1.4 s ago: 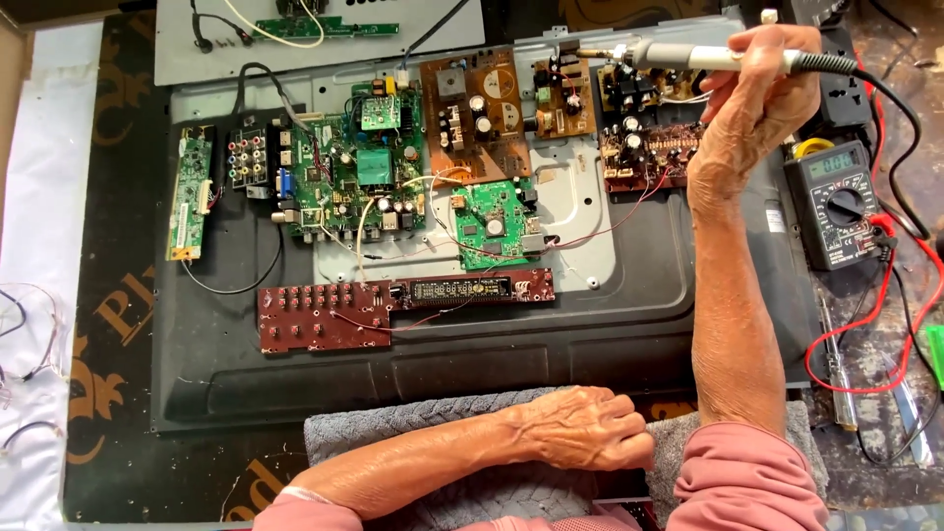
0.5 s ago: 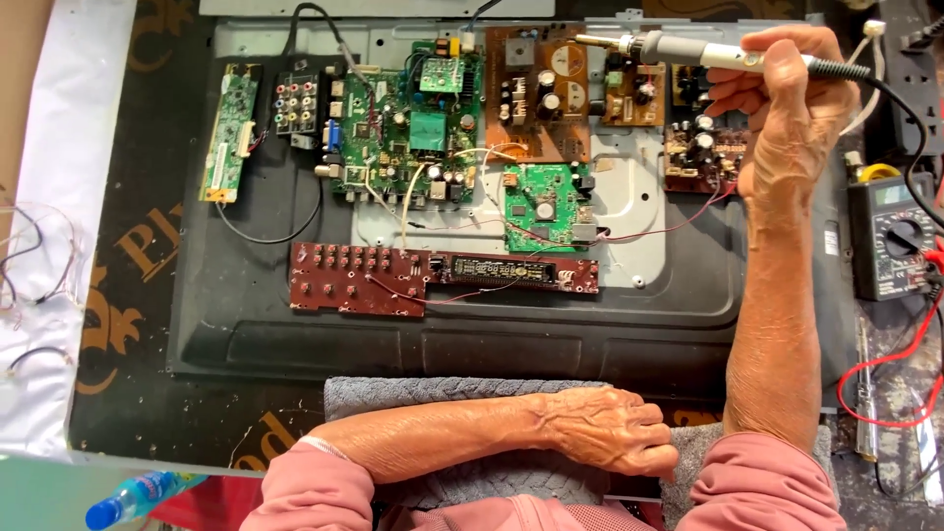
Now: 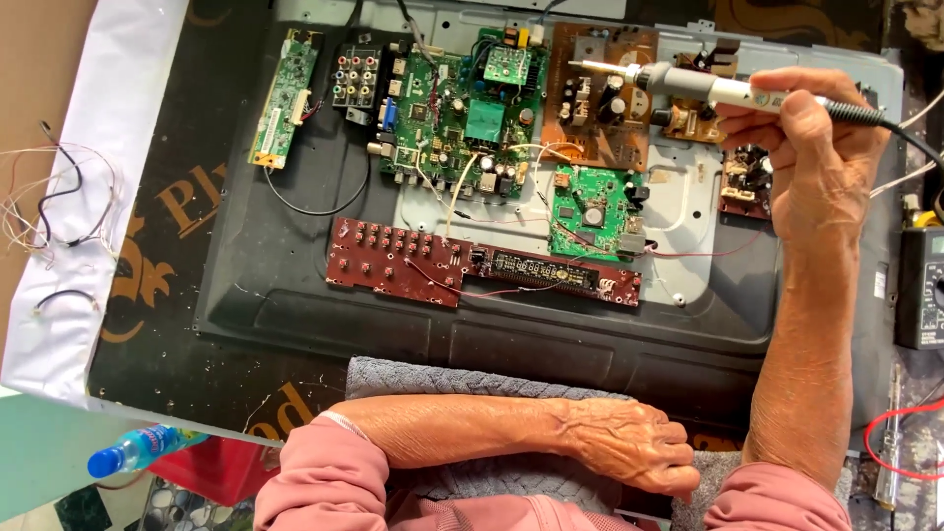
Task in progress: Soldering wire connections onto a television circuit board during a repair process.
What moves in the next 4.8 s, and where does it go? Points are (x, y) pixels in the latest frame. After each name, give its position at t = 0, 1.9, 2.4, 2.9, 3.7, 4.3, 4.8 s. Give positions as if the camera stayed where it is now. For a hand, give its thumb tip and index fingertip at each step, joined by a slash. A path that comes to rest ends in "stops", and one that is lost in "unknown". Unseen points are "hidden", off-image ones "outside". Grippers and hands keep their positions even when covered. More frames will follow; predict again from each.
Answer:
grey and white soldering iron: (726, 91) hidden hidden (789, 78) (705, 80) (646, 75) (635, 77)
light grey cloth: (714, 473) (747, 493) (763, 447) (804, 464) (789, 443) stops
left hand: (687, 488)/(674, 468) (697, 478)/(723, 483) (709, 436)/(707, 441) (704, 425)/(690, 430) (714, 439)/(741, 437) (715, 450)/(743, 435) (717, 450)/(740, 435)

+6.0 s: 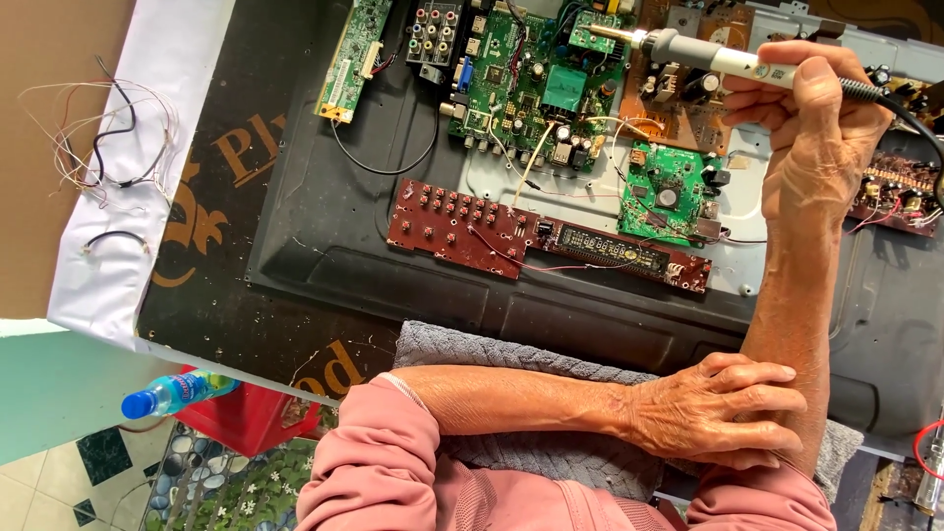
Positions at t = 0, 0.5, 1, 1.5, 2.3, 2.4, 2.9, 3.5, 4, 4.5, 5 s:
grey and white soldering iron: (735, 62) (737, 57) (726, 64) (778, 58) (767, 55) (775, 54) (777, 62) (774, 65) (794, 78) (763, 82) (741, 82)
right hand: (810, 66)/(763, 60) (811, 64)/(769, 55) (798, 67)/(756, 61) (858, 58)/(806, 59) (831, 63)/(785, 56) (848, 58)/(800, 52) (841, 55)/(804, 60) (839, 59)/(799, 61) (883, 67)/(835, 71) (849, 64)/(798, 79) (818, 69)/(776, 81)

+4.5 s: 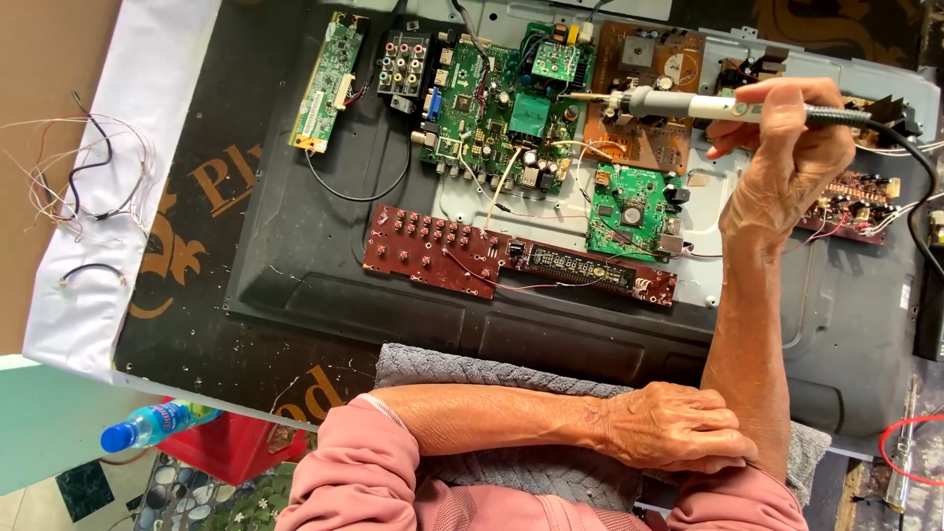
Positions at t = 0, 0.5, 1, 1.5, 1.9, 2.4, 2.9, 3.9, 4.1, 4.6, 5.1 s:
grey and white soldering iron: (711, 106) (691, 107) (657, 108) (615, 112) (619, 110) (615, 109) (612, 107) (592, 133) (593, 134) (592, 136) (664, 119)
left hand: (733, 456)/(748, 452) (730, 458)/(746, 451) (729, 458)/(746, 455) (728, 457)/(742, 454) (727, 457)/(740, 454) (728, 457)/(742, 454) (729, 456)/(744, 453) (726, 455)/(728, 455) (726, 452)/(726, 457) (727, 456)/(726, 452) (744, 445)/(725, 435)
right hand: (784, 91)/(743, 103) (756, 96)/(723, 104) (702, 117)/(684, 103) (664, 138)/(649, 106) (671, 135)/(653, 106) (660, 132)/(647, 103) (660, 137)/(647, 102) (646, 150)/(626, 122) (646, 148)/(627, 123) (641, 145)/(624, 123) (739, 118)/(702, 106)

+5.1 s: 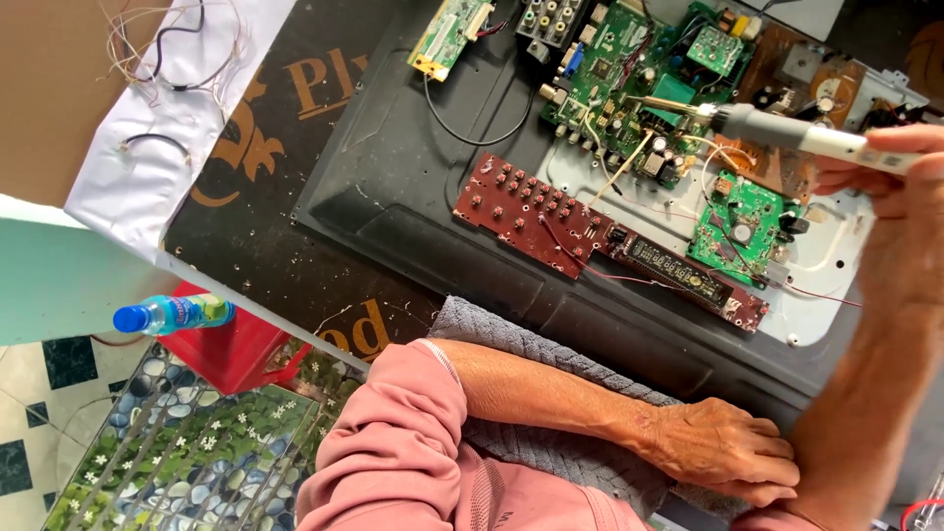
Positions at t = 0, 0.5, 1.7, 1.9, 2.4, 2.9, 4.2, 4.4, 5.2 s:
grey and white soldering iron: (826, 142) (717, 83) (697, 70) (690, 71) (695, 73) (694, 78) (697, 112) (702, 118) (710, 130)
left hand: (792, 488)/(770, 474) (737, 518)/(732, 513) (734, 510)/(718, 505) (733, 511)/(718, 505) (733, 505)/(717, 502) (731, 502)/(720, 503) (729, 510)/(721, 510) stops
right hand: (930, 160)/(870, 138) (777, 111)/(752, 82) (742, 108)/(731, 77) (734, 108)/(725, 76) (731, 114)/(727, 77) (737, 113)/(728, 81) (752, 151)/(741, 117) (761, 150)/(747, 118) (770, 160)/(759, 126)

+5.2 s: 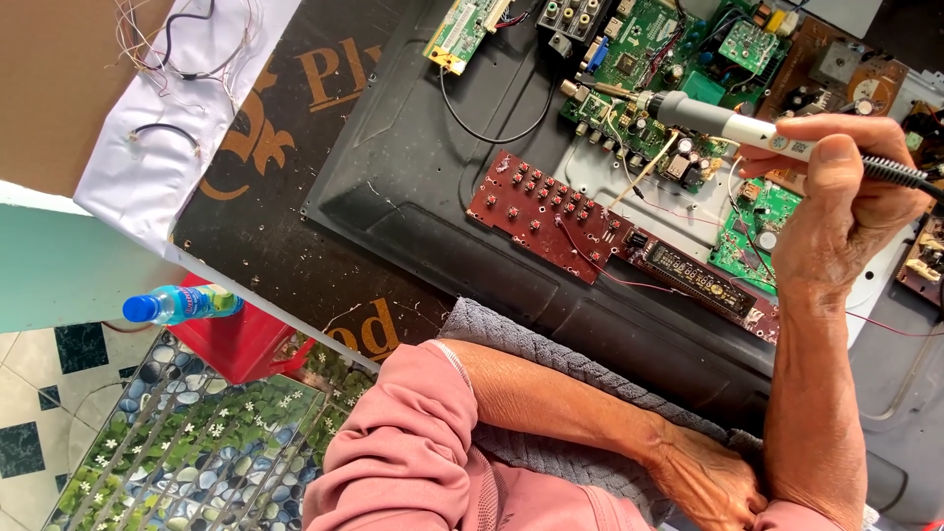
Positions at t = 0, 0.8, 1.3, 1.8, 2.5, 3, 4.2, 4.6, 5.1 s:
grey and white soldering iron: (749, 131) (713, 83) (690, 74) (680, 65) (642, 69) (627, 75) (682, 199) (677, 200) (672, 203)
left hand: (746, 523)/(739, 523) (743, 509)/(729, 503) (733, 526)/(727, 515) (739, 521)/(731, 510) (729, 528)/(715, 494) outside/(713, 496) (736, 506)/(720, 497) (729, 523)/(722, 508) (730, 530)/(722, 515)
right hand: (817, 165)/(803, 128) (772, 132)/(758, 84) (743, 117)/(729, 73) (734, 108)/(720, 62) (702, 95)/(674, 62) (685, 96)/(656, 69) (737, 196)/(720, 194) (734, 200)/(720, 196) (725, 214)/(709, 202)

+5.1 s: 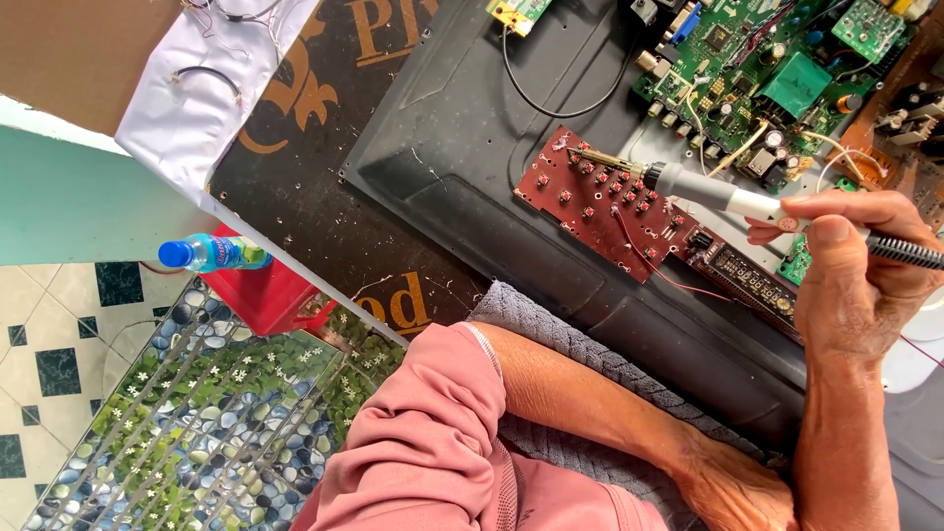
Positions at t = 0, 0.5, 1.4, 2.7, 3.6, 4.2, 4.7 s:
grey and white soldering iron: (755, 205) (793, 213) (822, 231) (922, 282) (850, 223) (836, 218) (833, 228)
right hand: (823, 225)/(800, 208) (888, 222)/(845, 215) (929, 230)/(877, 224) outside outside/(906, 216) (942, 217)/(886, 209) (937, 216)/(880, 219)

